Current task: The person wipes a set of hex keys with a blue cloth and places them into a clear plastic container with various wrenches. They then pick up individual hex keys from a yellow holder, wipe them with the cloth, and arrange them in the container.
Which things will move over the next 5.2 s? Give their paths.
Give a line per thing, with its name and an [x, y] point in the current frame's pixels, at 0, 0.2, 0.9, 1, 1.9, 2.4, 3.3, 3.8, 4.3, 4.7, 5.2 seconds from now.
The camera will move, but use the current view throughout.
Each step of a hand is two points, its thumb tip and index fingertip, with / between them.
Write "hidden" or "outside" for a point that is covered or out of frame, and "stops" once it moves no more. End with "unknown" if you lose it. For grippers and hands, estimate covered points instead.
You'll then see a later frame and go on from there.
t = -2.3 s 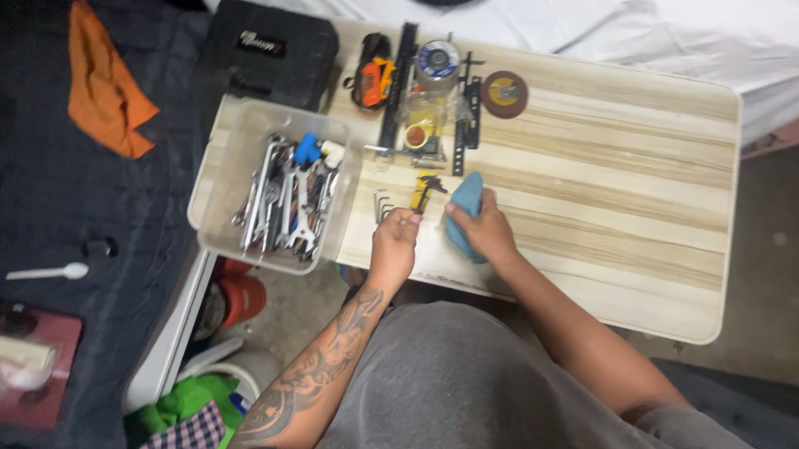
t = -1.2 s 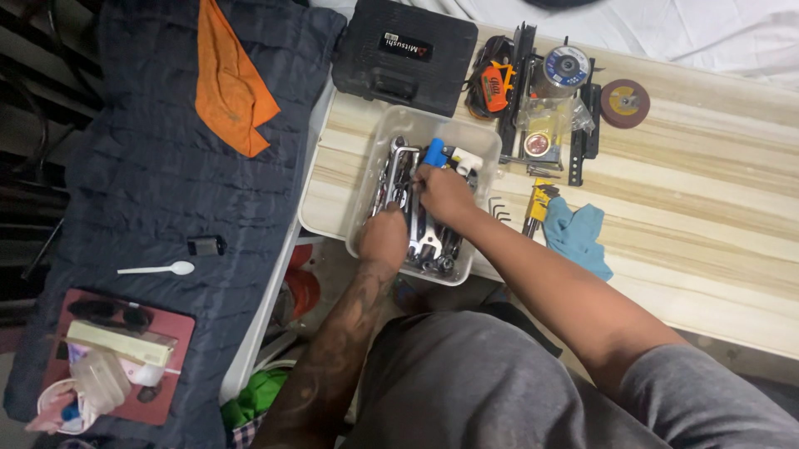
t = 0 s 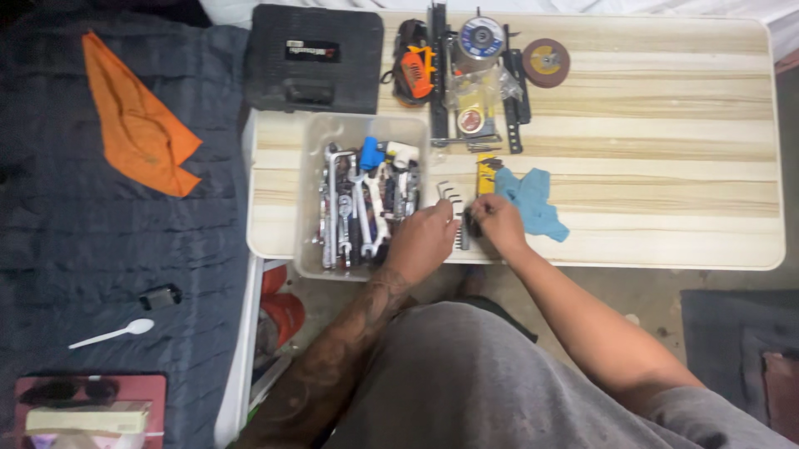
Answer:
blue cloth: [531, 201] [531, 201] [514, 212] [516, 209] [530, 196] [541, 195] [543, 202] [559, 218] [556, 221] [556, 238] [556, 203]
silver hex key: [447, 196] [447, 196] [447, 196] [447, 196] [500, 191] [541, 188] [542, 166] [569, 172] [536, 180] [551, 179] [551, 189]
left hand: [457, 222]/[447, 218] [478, 234]/[474, 228] [440, 209]/[430, 215] [439, 211]/[430, 216] [533, 205]/[539, 205] [533, 193]/[532, 190] [516, 180]/[524, 174] [552, 174]/[547, 170] [514, 166]/[514, 174] [539, 186]/[540, 174] [518, 184]/[513, 177]
right hand: [475, 205]/[477, 205] [479, 210]/[480, 208] [516, 225]/[515, 209] [519, 222]/[520, 209] [540, 166]/[539, 160] [559, 160]/[548, 161] [564, 173]/[547, 173] [553, 191]/[551, 183] [553, 192]/[548, 203] [547, 195]/[529, 206] [555, 196]/[548, 189]

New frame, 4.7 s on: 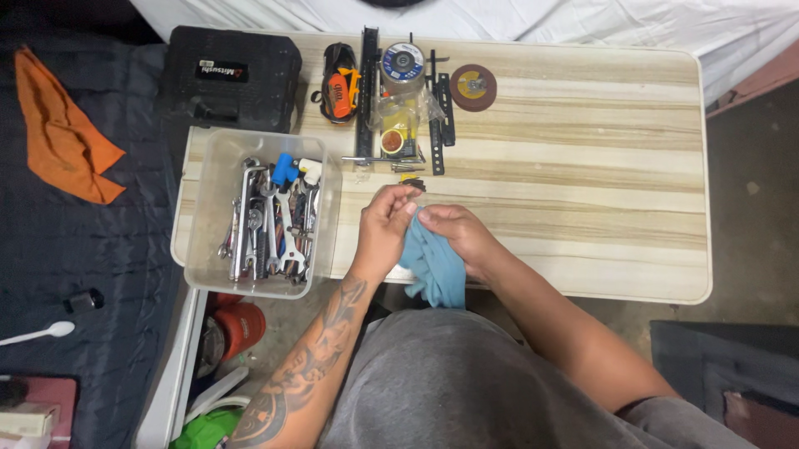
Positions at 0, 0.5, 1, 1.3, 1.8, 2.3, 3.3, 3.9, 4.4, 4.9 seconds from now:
blue cloth: [433, 259] [425, 224] [435, 226] [443, 226] [438, 229] [441, 223] [440, 253] [447, 244] [455, 227] [455, 227]
silver hex key: [417, 200] [420, 209] [423, 218] [423, 214] [424, 208] [427, 208] hidden [404, 211] [369, 221] [284, 219]
left hand: [413, 206]/[414, 194] [397, 204]/[393, 196] [417, 219]/[425, 223] [420, 218]/[425, 220] [421, 216]/[423, 217] [419, 219]/[426, 219] [423, 208]/[428, 209] [382, 196]/[386, 198] [354, 211]/[358, 214] [281, 238]/[287, 247]
right hand: [423, 215]/[409, 226] [422, 216]/[420, 209] [440, 194]/[434, 204] [451, 192]/[441, 197] [446, 194]/[435, 202] [446, 194]/[441, 195] [431, 214]/[425, 223] [437, 233]/[448, 229] [370, 234]/[380, 233] [280, 219]/[280, 218]

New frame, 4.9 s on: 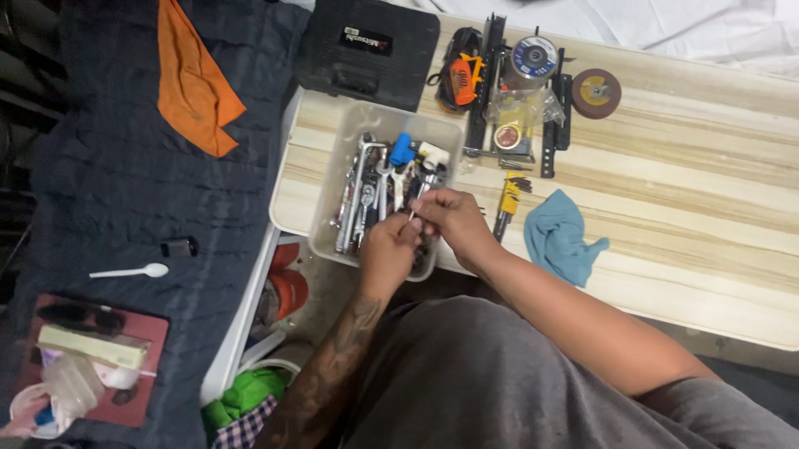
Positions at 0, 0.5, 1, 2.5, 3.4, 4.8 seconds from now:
blue cloth: [562, 237] [562, 237] [562, 237] [562, 237] [533, 238] [549, 194]
silver hex key: [418, 203] [378, 206] hidden hidden hidden hidden
black hex key: [469, 215] [469, 215] [469, 215] [462, 220] [492, 207] hidden
left hand: [417, 221]/[417, 232] [369, 234]/[366, 243] [360, 223]/[361, 229] [459, 267]/[458, 266] [489, 218]/[498, 226] [515, 215]/[523, 206]
right hand: [419, 203]/[416, 202] [385, 197]/[384, 195] [378, 199]/[373, 199] [473, 216]/[472, 209] [543, 232]/[552, 218] [557, 196]/[551, 180]

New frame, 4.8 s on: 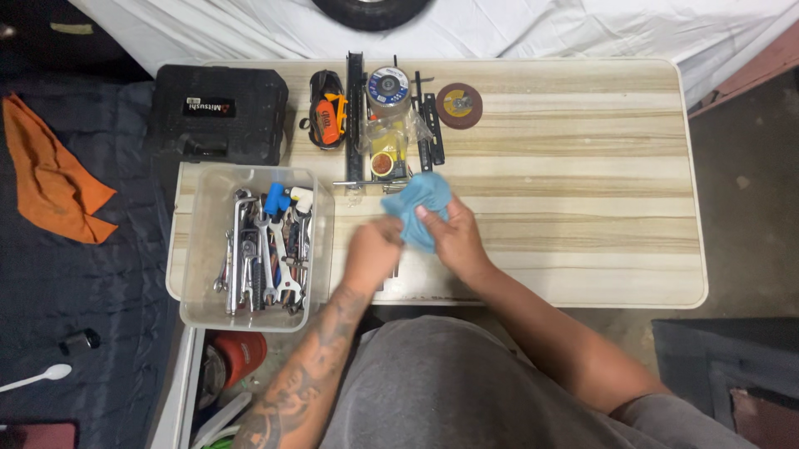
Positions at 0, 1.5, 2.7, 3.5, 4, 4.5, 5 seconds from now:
blue cloth: [418, 207] [415, 240] [427, 252] [437, 226] [442, 226] [464, 225] [464, 225]
black hex key: hidden hidden hidden hidden [415, 218] [356, 224] hidden
left hand: [396, 233]/[402, 223] [402, 214]/[401, 221] [410, 233]/[412, 239] [424, 244]/[437, 229] [407, 232]/[410, 229] [347, 237]/[352, 237] [258, 289]/[239, 253]
right hand: [418, 209]/[412, 194] [422, 247]/[423, 232] [427, 217]/[415, 225] [436, 223]/[433, 206] [446, 218]/[459, 204] [363, 225]/[369, 219] [255, 224]/[260, 222]

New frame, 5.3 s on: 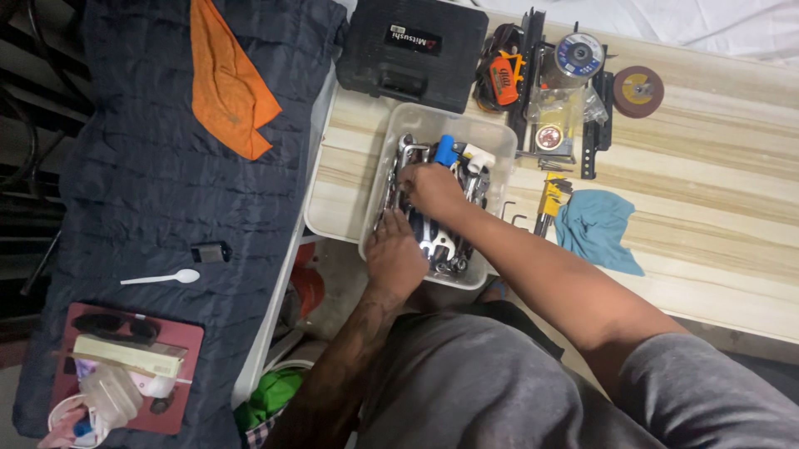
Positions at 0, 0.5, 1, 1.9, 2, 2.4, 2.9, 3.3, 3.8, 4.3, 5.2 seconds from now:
blue cloth: [595, 229] [595, 229] [595, 229] [595, 229] [583, 224] [583, 225] [604, 257] [570, 234] [571, 247] [569, 254] [578, 257]
brownish hex key: [516, 221] [516, 221] [522, 221] [533, 223] [531, 218] [578, 217] hidden hidden hidden [592, 218] [595, 202]
left hand: [416, 244]/[393, 209] [421, 240]/[390, 208] [515, 231]/[517, 217] [534, 240]/[544, 240] [539, 232]/[544, 241] [589, 239]/[589, 251] [617, 243]/[620, 240] [584, 228]/[602, 206] [620, 215]/[617, 211] [614, 205]/[622, 216] [600, 238]/[583, 250]
right hand: [408, 188]/[403, 184] [405, 193]/[410, 187] [528, 214]/[527, 214] [569, 222]/[569, 216] [583, 230]/[588, 211] [636, 227]/[644, 213] [611, 213]/[604, 226] [648, 198]/[622, 193] [617, 232]/[620, 215] [617, 233]/[616, 235] [614, 220]/[617, 235]

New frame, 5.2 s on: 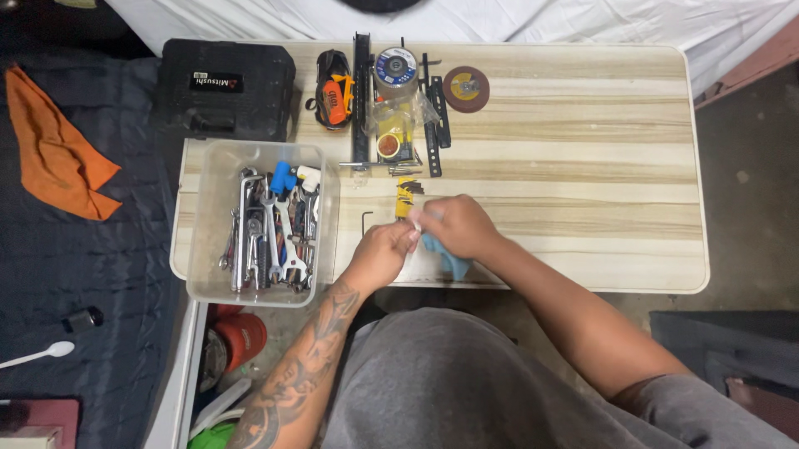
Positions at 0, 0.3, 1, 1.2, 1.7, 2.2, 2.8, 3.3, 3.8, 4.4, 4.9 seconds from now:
blue cloth: [447, 256] [441, 222] [434, 226] [437, 228] [446, 228] [469, 234] [469, 234] [469, 234] [469, 234] [469, 234] [459, 225]
brownish hex key: [429, 200] [431, 196] [418, 210] [414, 214] [405, 224] [371, 219] hidden hidden hidden hidden hidden
left hand: [417, 234]/[409, 248] [420, 215]/[427, 225] [421, 200]/[428, 202] [432, 208]/[433, 214] [388, 199]/[395, 208] [372, 219]/[371, 218] [279, 252]/[279, 249] [264, 270]/[264, 271] [263, 251]/[265, 257] [350, 234]/[344, 234] [396, 254]/[383, 237]
right hand: [415, 215]/[433, 228] [475, 174]/[449, 186] [424, 233]/[435, 225] [428, 230]/[436, 216] [433, 232]/[444, 214] [373, 229]/[373, 225] [289, 239]/[287, 237] [272, 244]/[273, 239] [249, 230]/[259, 227] [383, 256]/[391, 249] [451, 244]/[454, 218]

